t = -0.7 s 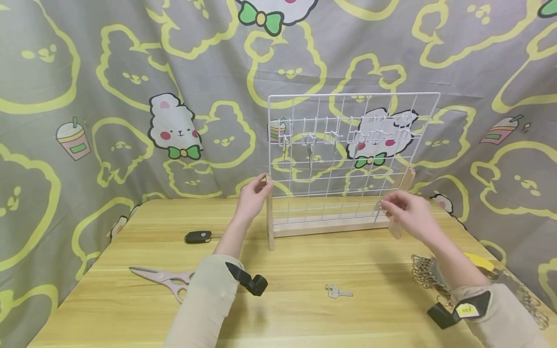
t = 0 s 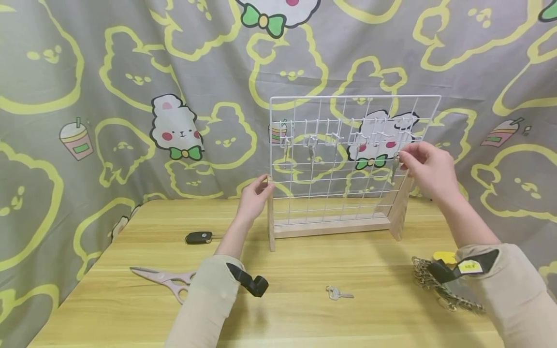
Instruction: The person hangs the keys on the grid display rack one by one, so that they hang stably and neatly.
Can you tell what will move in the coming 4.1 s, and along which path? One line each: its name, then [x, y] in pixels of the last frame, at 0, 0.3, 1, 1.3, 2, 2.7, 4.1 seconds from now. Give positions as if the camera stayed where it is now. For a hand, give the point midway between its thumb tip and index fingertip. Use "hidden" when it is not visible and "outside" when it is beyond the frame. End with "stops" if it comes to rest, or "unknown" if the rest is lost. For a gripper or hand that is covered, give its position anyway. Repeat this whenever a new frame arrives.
single metal key on a ring: [395, 166] [397, 156] [387, 152] [384, 151] [376, 147] stops
right hand: [403, 153] [404, 139] [395, 137] [395, 140] [382, 172] [354, 232] [331, 293]

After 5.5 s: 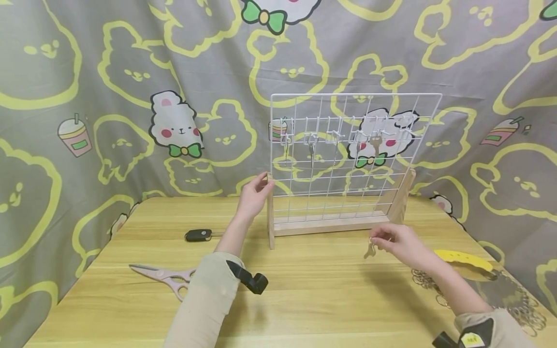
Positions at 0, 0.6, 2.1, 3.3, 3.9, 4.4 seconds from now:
silver keys on a small ring: [370, 248] [394, 221] [423, 149] [410, 152] [406, 147] [406, 147]
right hand: [374, 242] [400, 207] [433, 135] [420, 148] [389, 186] [362, 206]

